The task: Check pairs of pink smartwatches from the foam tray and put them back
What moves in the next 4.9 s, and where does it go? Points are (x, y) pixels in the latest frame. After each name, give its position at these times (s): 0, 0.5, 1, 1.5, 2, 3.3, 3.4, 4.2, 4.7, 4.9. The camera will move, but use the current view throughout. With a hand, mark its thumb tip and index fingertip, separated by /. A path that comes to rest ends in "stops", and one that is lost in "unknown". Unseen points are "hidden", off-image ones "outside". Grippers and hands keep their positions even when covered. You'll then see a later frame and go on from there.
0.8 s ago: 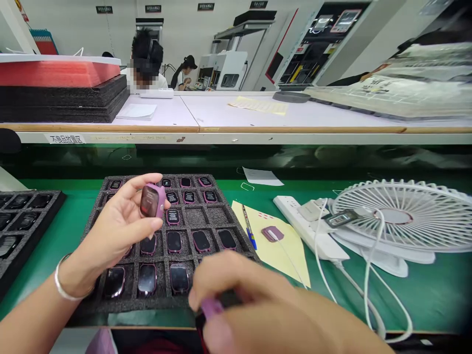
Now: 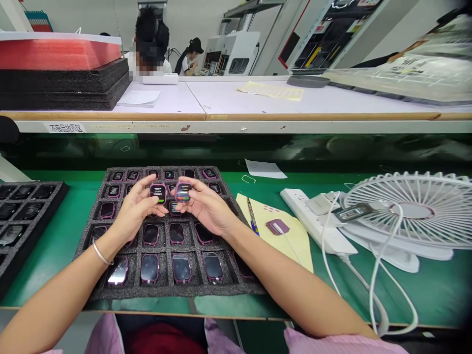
left hand: (163, 197)/(157, 178) (157, 192)/(156, 187) (159, 197)/(156, 187) (163, 205)/(156, 186) (165, 206)/(158, 184) (166, 207)/(158, 187) (166, 206)/(157, 186) (166, 205)/(164, 189) (163, 203)/(162, 187) (160, 200)/(159, 183)
right hand: (185, 193)/(179, 180) (184, 204)/(178, 186) (183, 205)/(178, 186) (183, 206)/(179, 184) (182, 206)/(179, 185) (179, 204)/(177, 184) (180, 204)/(176, 184) (178, 205)/(179, 189) (180, 206)/(180, 186) (187, 191)/(180, 182)

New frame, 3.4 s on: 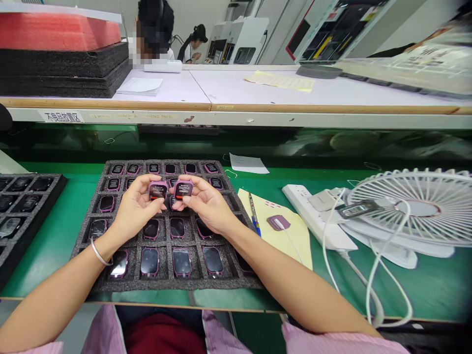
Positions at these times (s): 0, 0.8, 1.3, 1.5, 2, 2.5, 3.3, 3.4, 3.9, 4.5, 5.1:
pink smartwatch: (158, 191) (164, 195) (164, 194) (161, 189) (153, 175) (155, 102) outside outside (149, 13) (147, 15) (157, 173)
pink smartwatch: (184, 190) (188, 193) (188, 191) (188, 189) (192, 171) (200, 99) outside outside outside outside (191, 172)
left hand: (167, 200)/(158, 180) (167, 199)/(165, 183) (164, 197)/(164, 181) (162, 194)/(161, 176) (153, 186)/(154, 160) (153, 117)/(153, 70) (176, 16)/outside (175, 11)/outside (195, 31)/outside (197, 26)/outside (172, 195)/(158, 151)
right hand: (181, 198)/(178, 178) (180, 199)/(181, 183) (182, 200)/(181, 180) (189, 185)/(182, 175) (197, 156)/(185, 153) (213, 62)/(193, 73) unknown

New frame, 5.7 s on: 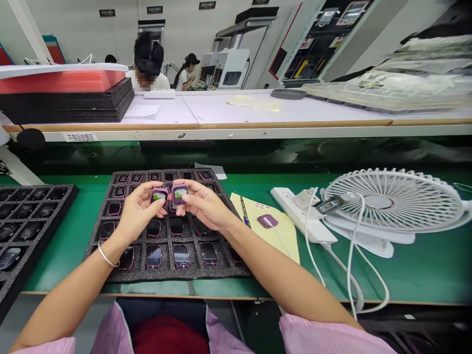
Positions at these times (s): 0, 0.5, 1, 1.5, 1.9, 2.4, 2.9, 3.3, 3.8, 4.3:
pink smartwatch: (159, 197) (161, 198) (162, 197) (160, 197) (159, 196) (167, 198) (202, 202) (189, 187) stops
pink smartwatch: (180, 195) (183, 195) (184, 195) (184, 196) (186, 196) (195, 192) (221, 194) (218, 202) (207, 186) (207, 186)
pink smartwatch: (108, 229) (108, 229) (108, 229) (108, 229) (108, 229) (108, 229) (108, 229) (108, 230) (109, 230) (138, 202)
pink smartwatch: (132, 229) (132, 229) (132, 229) (132, 229) (132, 229) (132, 229) (132, 229) (132, 229) (131, 229) (161, 208)
left hand: (169, 202)/(161, 185) (168, 200)/(162, 186) (168, 204)/(163, 184) (166, 203)/(161, 183) (158, 193)/(158, 184) (179, 204)/(171, 189) (205, 211)/(203, 199) (157, 204)/(153, 196) (116, 231)/(107, 229) (149, 207)/(146, 199)
right hand: (179, 198)/(173, 184) (181, 199)/(176, 186) (182, 200)/(177, 185) (182, 200)/(178, 186) (183, 195)/(180, 186) (196, 192)/(189, 183) (215, 206)/(211, 189) (210, 206)/(206, 190) (128, 235)/(137, 224) (156, 211)/(153, 205)

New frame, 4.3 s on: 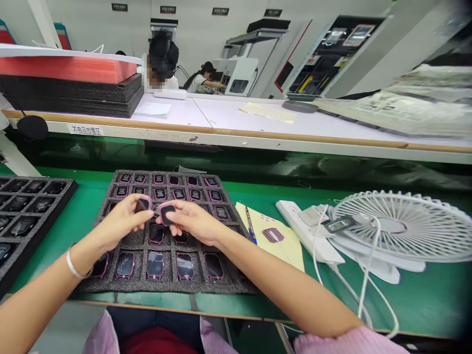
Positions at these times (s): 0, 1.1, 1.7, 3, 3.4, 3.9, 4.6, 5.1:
pink smartwatch: (143, 205) (160, 206) (161, 206) (162, 207) (163, 208) (165, 210) (169, 206) (170, 208)
pink smartwatch: (167, 213) (189, 202) (192, 204) (194, 206) (195, 206) (196, 207) (190, 201) (191, 204)
left hand: (155, 212)/(150, 202) (169, 211)/(166, 198) (170, 213)/(169, 199) (171, 214)/(169, 199) (172, 214)/(170, 200) (174, 216)/(172, 202) (171, 195)/(168, 196) (173, 211)/(169, 200)
right hand: (162, 217)/(158, 208) (191, 215)/(176, 200) (194, 218)/(177, 202) (195, 220)/(178, 205) (195, 220)/(178, 205) (196, 222)/(179, 207) (188, 202)/(181, 196) (184, 215)/(179, 200)

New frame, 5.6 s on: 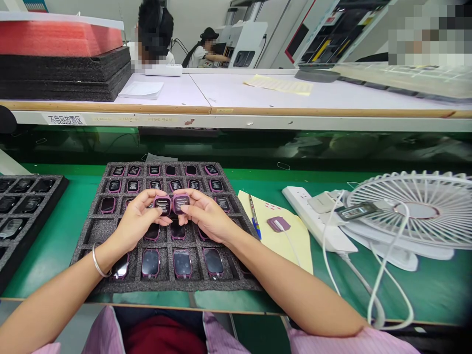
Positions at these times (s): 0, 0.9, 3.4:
pink smartwatch: (162, 206) (163, 208) (200, 338)
left hand: (167, 209)/(164, 197) (165, 201)/(164, 196) outside/(213, 226)
right hand: (177, 209)/(174, 195) (180, 200)/(178, 195) (186, 211)/(180, 190)

